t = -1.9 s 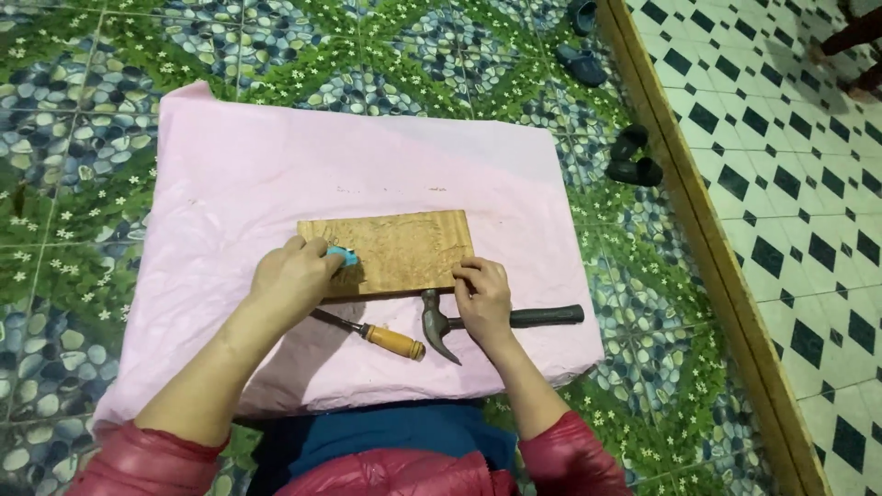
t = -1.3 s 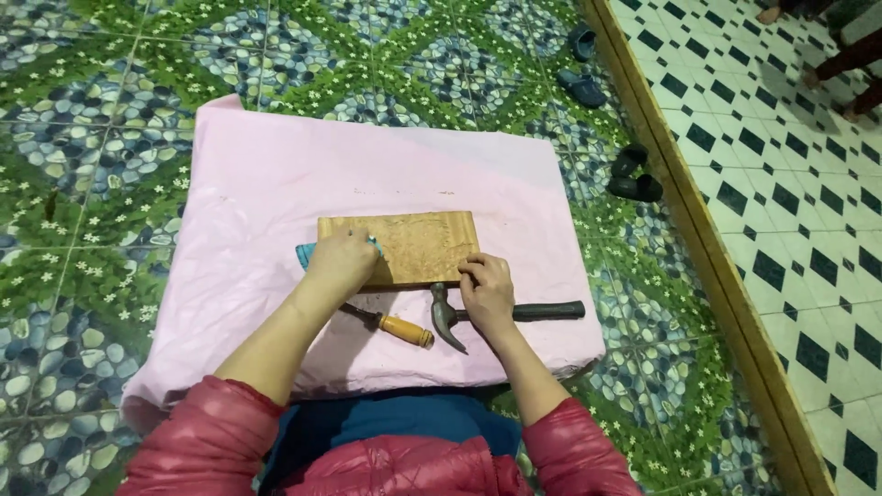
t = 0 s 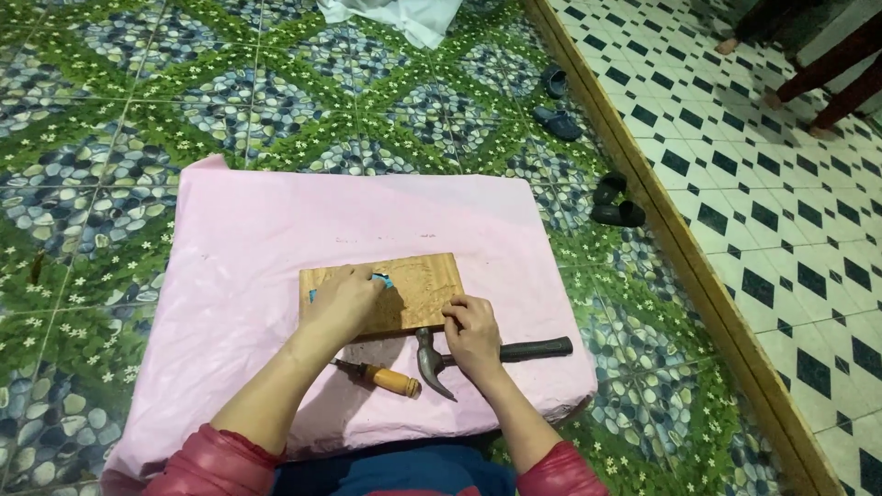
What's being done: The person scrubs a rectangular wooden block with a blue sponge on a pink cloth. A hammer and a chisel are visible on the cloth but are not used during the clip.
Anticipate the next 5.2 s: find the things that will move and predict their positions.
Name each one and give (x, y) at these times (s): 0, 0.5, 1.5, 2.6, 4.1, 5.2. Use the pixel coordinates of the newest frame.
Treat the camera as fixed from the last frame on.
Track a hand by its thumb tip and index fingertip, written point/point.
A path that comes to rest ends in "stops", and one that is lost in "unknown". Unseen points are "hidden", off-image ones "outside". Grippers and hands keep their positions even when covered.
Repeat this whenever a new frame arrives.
blue sanding sponge: (353, 285) (352, 288) (324, 299) (353, 285) (382, 282) (389, 278)
left hand: (365, 299)/(374, 294) (365, 298)/(375, 296) (357, 306)/(360, 304) (383, 290)/(382, 287) (397, 288)/(397, 294) (409, 283)/(406, 287)

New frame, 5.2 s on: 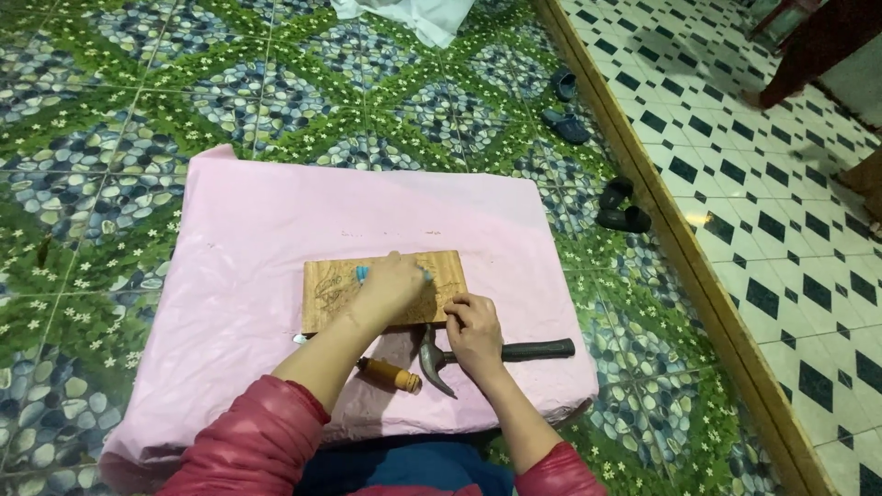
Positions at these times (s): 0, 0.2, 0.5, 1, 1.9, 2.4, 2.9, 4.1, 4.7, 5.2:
blue sanding sponge: (393, 274) (399, 275) (405, 278) (402, 286) (409, 289) (405, 279) (401, 278) (410, 283) (400, 296) (364, 298)
left hand: (412, 280)/(409, 284) (418, 282)/(415, 284) (423, 288)/(422, 288) (413, 296)/(414, 296) (426, 305)/(422, 300) (419, 286)/(416, 289) (417, 285)/(417, 286) (427, 293)/(425, 292) (417, 298)/(416, 304) (382, 305)/(383, 306)

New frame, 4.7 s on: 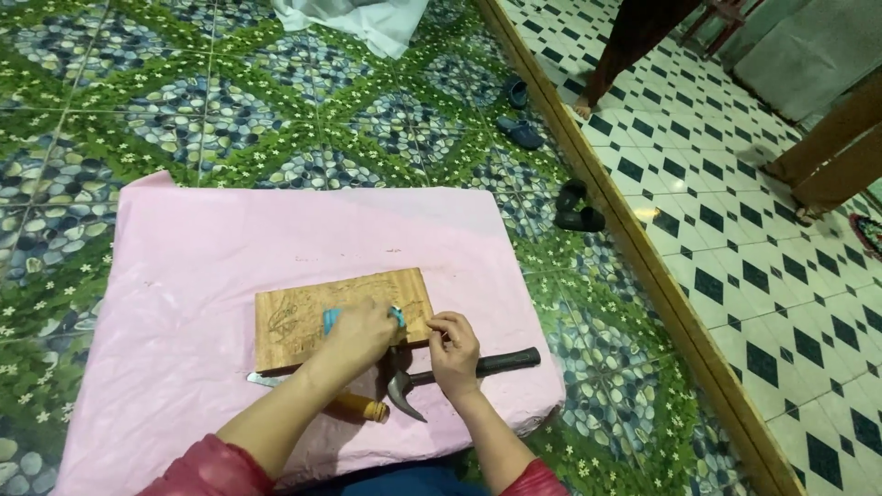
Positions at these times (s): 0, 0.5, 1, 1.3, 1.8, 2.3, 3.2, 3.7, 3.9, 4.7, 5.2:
blue sanding sponge: (364, 320) (326, 324) (317, 331) (316, 303) (314, 318) (313, 320) (304, 318) (363, 314) (363, 306) (320, 311) (303, 321)
left hand: (382, 320)/(382, 326) (346, 330)/(347, 331) (327, 335)/(332, 341) (328, 313)/(332, 314) (330, 321)/(332, 322) (332, 338)/(329, 331) (322, 319)/(327, 321) (380, 315)/(381, 317) (384, 314)/(382, 310) (362, 320)/(358, 316) (323, 330)/(321, 326)

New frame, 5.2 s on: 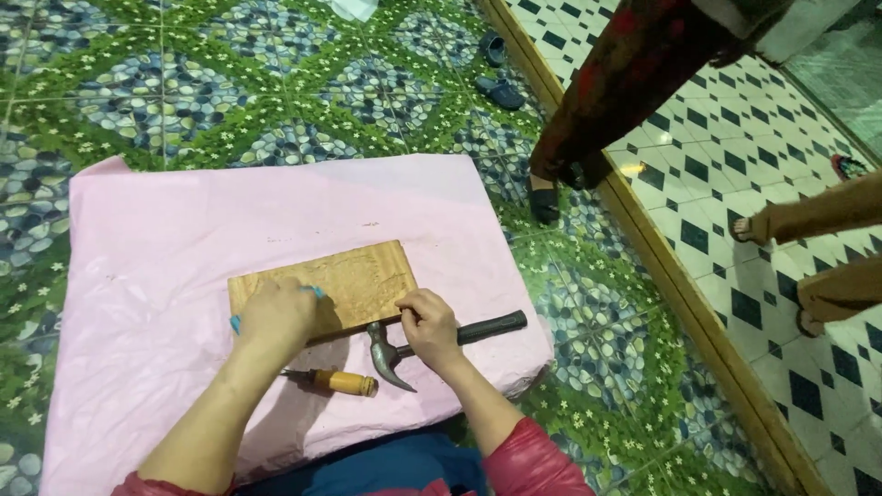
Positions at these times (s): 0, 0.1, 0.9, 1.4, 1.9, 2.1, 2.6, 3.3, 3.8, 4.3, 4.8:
blue sanding sponge: (277, 306) (286, 315) (285, 309) (338, 284) stops
left hand: (300, 313)/(298, 309) (306, 320)/(306, 318) (314, 310)/(316, 307) (360, 284)/(360, 284) (357, 277)/(358, 278) (357, 281)/(357, 280) (361, 279)/(359, 281) (363, 279)/(362, 283) stops

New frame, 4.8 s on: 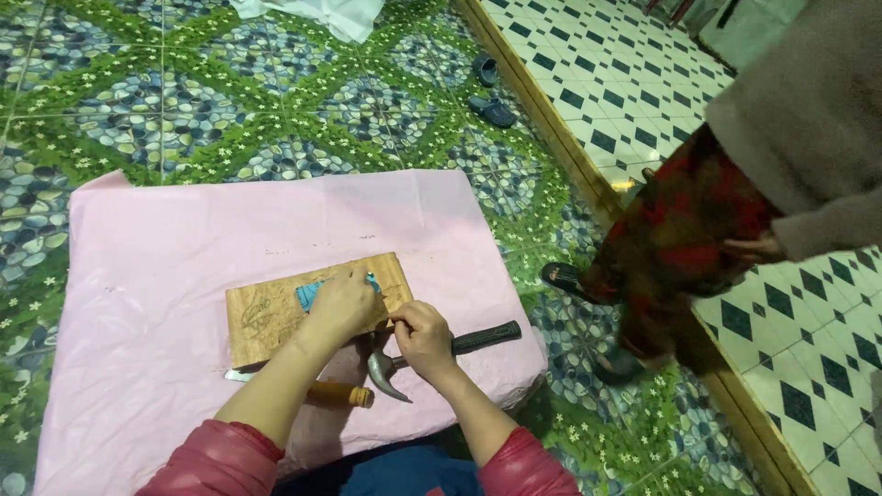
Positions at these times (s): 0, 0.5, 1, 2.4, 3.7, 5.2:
blue sanding sponge: (338, 289) (335, 292) (324, 293) (311, 287) (324, 293) (295, 319)
left hand: (363, 287)/(358, 298) (359, 293)/(358, 298) (344, 306)/(342, 305) (330, 297)/(333, 296) (335, 296)/(341, 302) (316, 329)/(319, 330)

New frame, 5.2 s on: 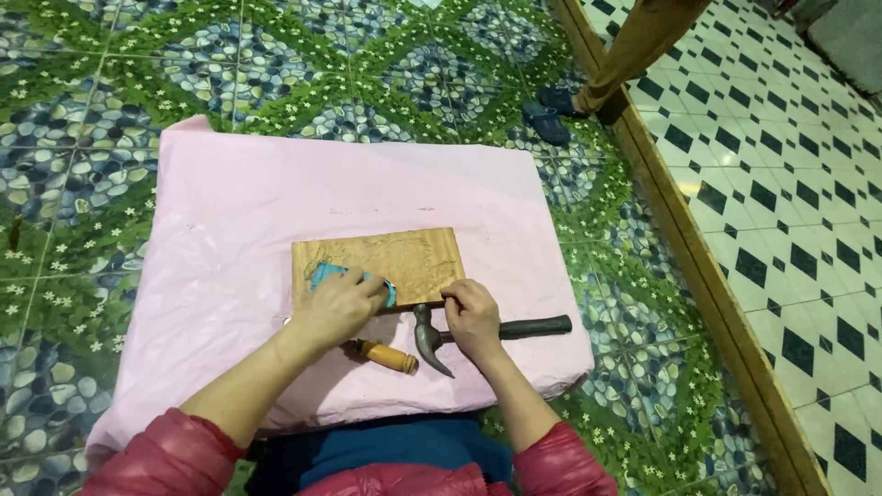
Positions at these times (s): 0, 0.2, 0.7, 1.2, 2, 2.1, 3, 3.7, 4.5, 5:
blue sanding sponge: (353, 282) (322, 260) (318, 262) (337, 253) (339, 255) (334, 250) (349, 245) (387, 254) (384, 266) (405, 246)
left hand: (371, 295)/(374, 296) (347, 270)/(348, 273) (340, 267)/(341, 267) (355, 261)/(356, 262) (365, 263)/(370, 260) (363, 260)/(367, 255) (377, 259)/(383, 256) (411, 264)/(416, 266) (421, 278)/(420, 278) (409, 263)/(406, 247)
right hand: (451, 295)/(442, 295) (451, 296)/(442, 296) (451, 295)/(442, 296) (451, 297)/(442, 296) (450, 296)/(441, 296) (451, 296)/(441, 297) (448, 297)/(438, 297) (449, 296)/(439, 296) (447, 297)/(440, 295) (415, 272)/(431, 220)

